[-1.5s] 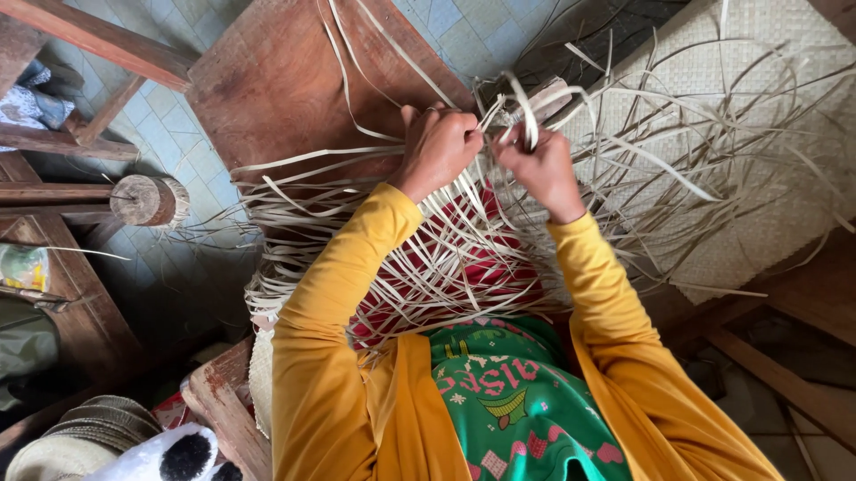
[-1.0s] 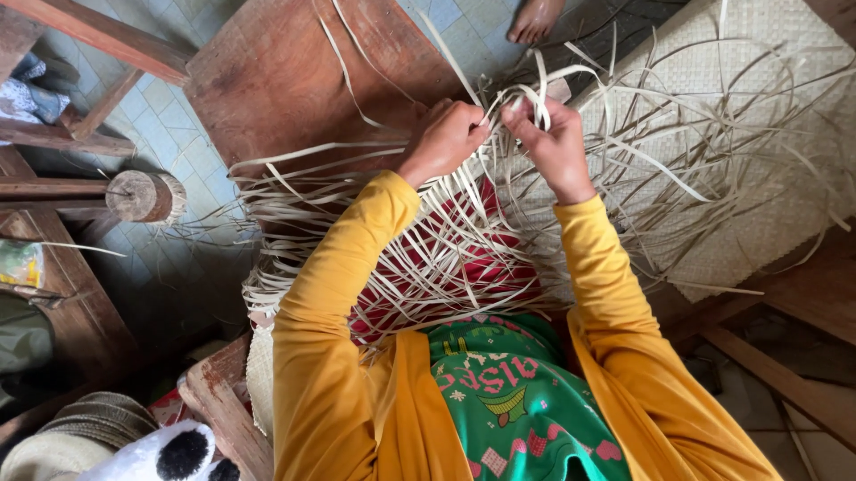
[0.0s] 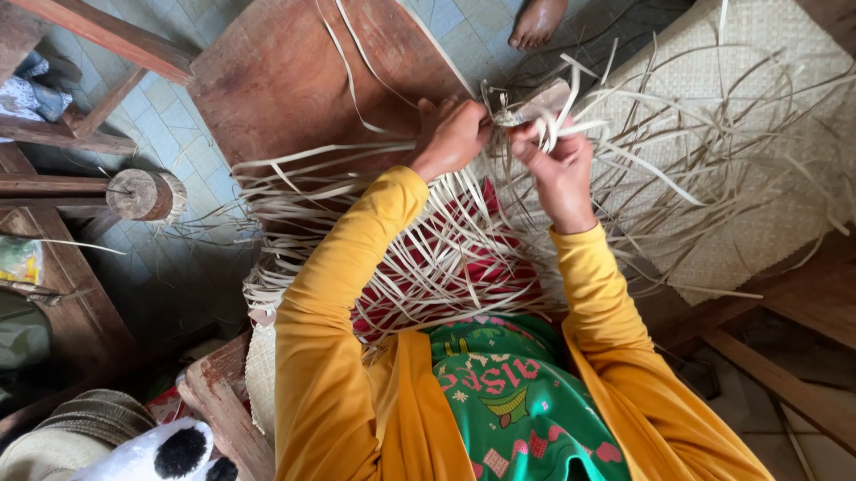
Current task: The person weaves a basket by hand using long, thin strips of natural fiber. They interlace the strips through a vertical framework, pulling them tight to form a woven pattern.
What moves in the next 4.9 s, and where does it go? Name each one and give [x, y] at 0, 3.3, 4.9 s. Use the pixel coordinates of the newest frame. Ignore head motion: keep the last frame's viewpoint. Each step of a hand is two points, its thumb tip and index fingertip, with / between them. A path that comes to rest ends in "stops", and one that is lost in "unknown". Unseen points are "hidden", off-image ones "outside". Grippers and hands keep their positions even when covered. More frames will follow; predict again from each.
partly woven fiber basket with loose strips: [435, 235] [422, 216] [433, 209]
left hand: [490, 132]/[475, 142] outside [523, 89]/[505, 84]
right hand: [500, 148]/[511, 139] [600, 110]/[599, 100] [519, 94]/[515, 90]

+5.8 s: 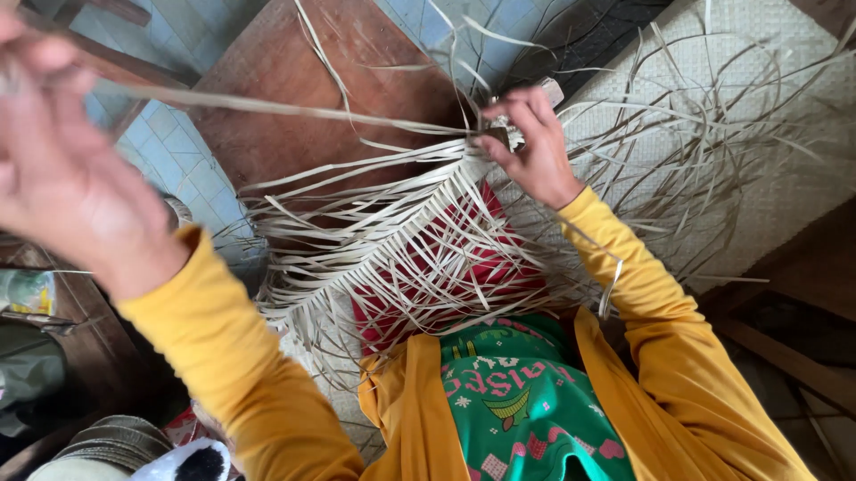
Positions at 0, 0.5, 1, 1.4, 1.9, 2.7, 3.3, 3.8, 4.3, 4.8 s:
partly woven fiber basket with loose strips: [408, 231] [411, 231] [405, 232] [427, 246] [418, 224] [412, 219] [413, 215] [410, 219] [413, 217] [417, 219]
left hand: [20, 73]/outside outside [8, 286]/outside [472, 157]/[461, 142] [445, 130]/[442, 136] [439, 130]/[443, 138] [431, 127]/[441, 142] [433, 129]/[440, 145] [450, 124]/[447, 138] [458, 129]/[455, 136]
right hand: [474, 140]/[488, 114] [493, 166]/[497, 158] [484, 132]/[478, 130] [499, 151]/[501, 153] [487, 107]/[477, 107] [463, 127]/[464, 126] [454, 118]/[461, 127] [453, 125]/[461, 121] [448, 158]/[454, 157] [456, 139]/[458, 142]

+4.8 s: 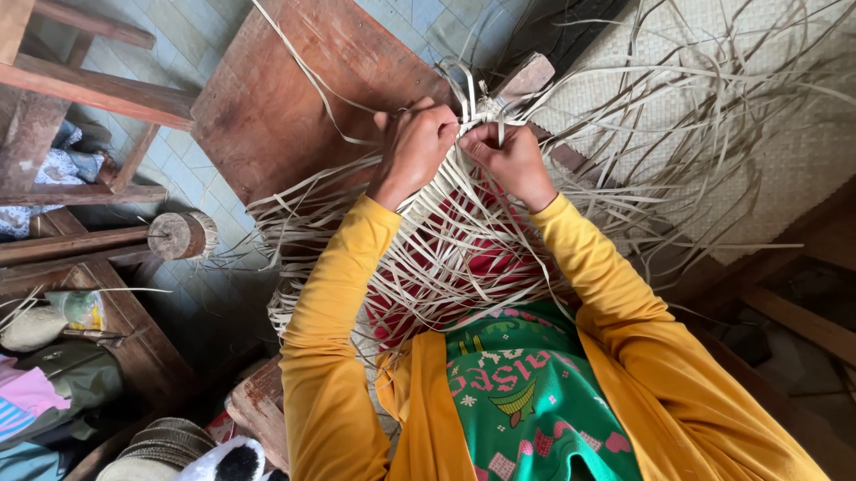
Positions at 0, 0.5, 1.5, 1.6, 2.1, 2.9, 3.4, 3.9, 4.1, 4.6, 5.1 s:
left hand: [454, 130]/[453, 136] [458, 127]/[462, 135] [441, 132]/[446, 148] [447, 131]/[449, 146] [456, 127]/[452, 136] [463, 122]/[451, 137] [465, 121]/[455, 138] [451, 133]/[453, 134] [455, 125]/[442, 141] [452, 119]/[441, 136] [467, 117]/[442, 130]
right hand: [453, 140]/[456, 143] [458, 148]/[464, 145] [469, 107]/[467, 124] [458, 111]/[459, 113] [462, 131]/[467, 122] [466, 137]/[464, 152] [464, 144]/[470, 142] [481, 77]/[483, 83] [480, 81]/[475, 79] [460, 96]/[466, 97] [465, 143]/[464, 136]

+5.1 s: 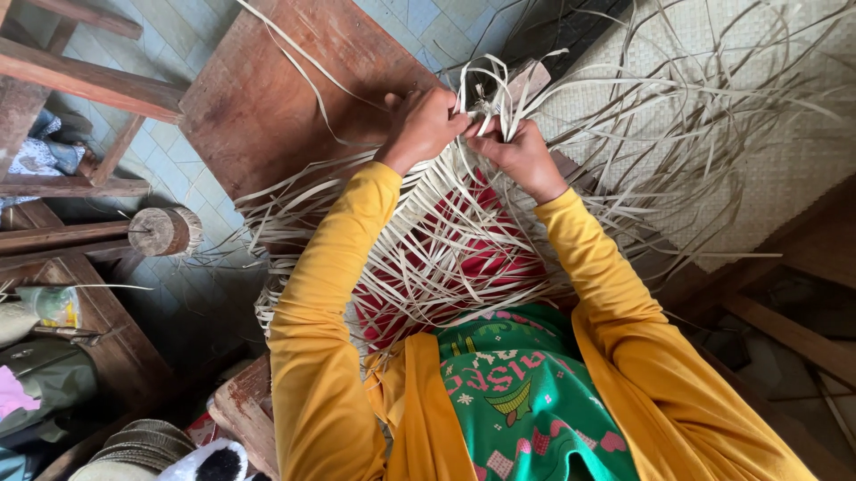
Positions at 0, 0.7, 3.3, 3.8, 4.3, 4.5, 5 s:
partly woven fiber basket with loose strips: [415, 220] [421, 218] [425, 212] [441, 211] [456, 211] [440, 213] [425, 218]
left hand: [470, 116]/[445, 129] [475, 112]/[457, 128] outside unknown
right hand: [468, 141]/[468, 135] [475, 136]/[475, 143] [550, 196]/[595, 177] [682, 249]/[695, 257] [666, 186]/[670, 189] [619, 156]/[622, 158] [585, 152]/[586, 148]

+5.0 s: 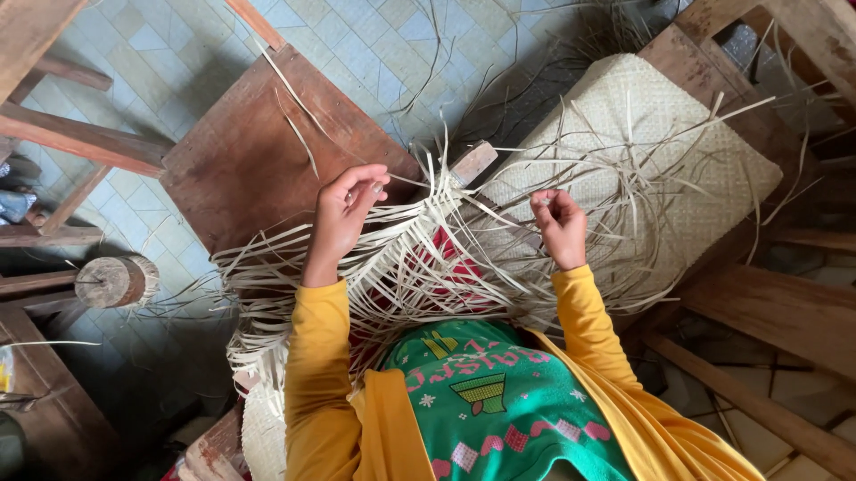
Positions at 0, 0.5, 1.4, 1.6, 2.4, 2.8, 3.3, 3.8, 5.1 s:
left hand: [379, 186]/[382, 166] [401, 174]/[406, 165] [411, 161]/[412, 179] [412, 158]/[411, 170] [434, 146]/[422, 151] [429, 156]/[430, 135] [397, 133]/[364, 120] [377, 90]/[386, 74] [435, 192]/[437, 175]
right hand: [534, 199]/[535, 196] [516, 166]/[514, 165] [434, 156]/[428, 155] [433, 166]/[416, 152] [438, 161]/[429, 166] [416, 178]/[427, 178] [429, 174]/[427, 172] [425, 177]/[424, 174] [459, 186]/[451, 173]

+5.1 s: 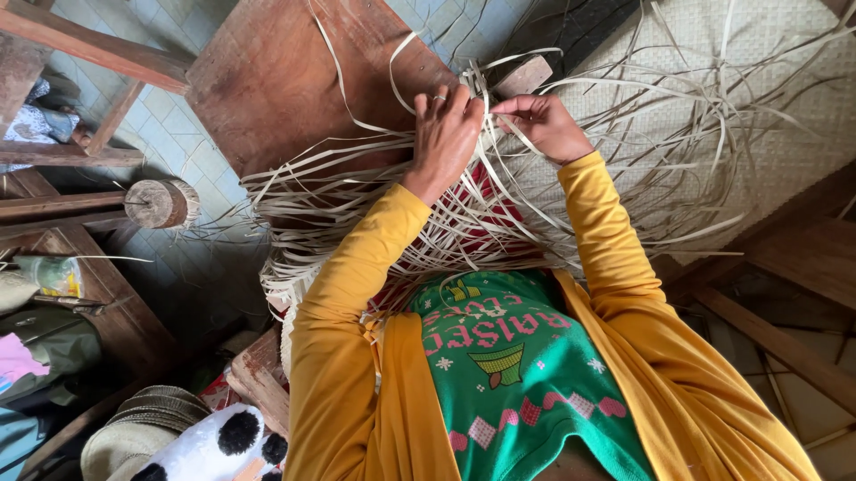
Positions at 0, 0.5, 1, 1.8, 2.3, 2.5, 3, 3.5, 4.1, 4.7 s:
left hand: [469, 131]/[472, 111] [453, 132]/[452, 110] [488, 113]/[477, 120] [478, 105]/[473, 123] [484, 108]/[478, 123] [483, 110]/[478, 125] [479, 129]/[479, 125] [476, 106]/[479, 120] [476, 99]/[476, 88] [457, 120]/[455, 129]
right hand: [498, 126]/[489, 110] [493, 110]/[490, 111] [498, 111]/[492, 104] [488, 127]/[488, 139] [489, 130]/[489, 131] [500, 122]/[494, 129] [519, 92]/[514, 107] unknown

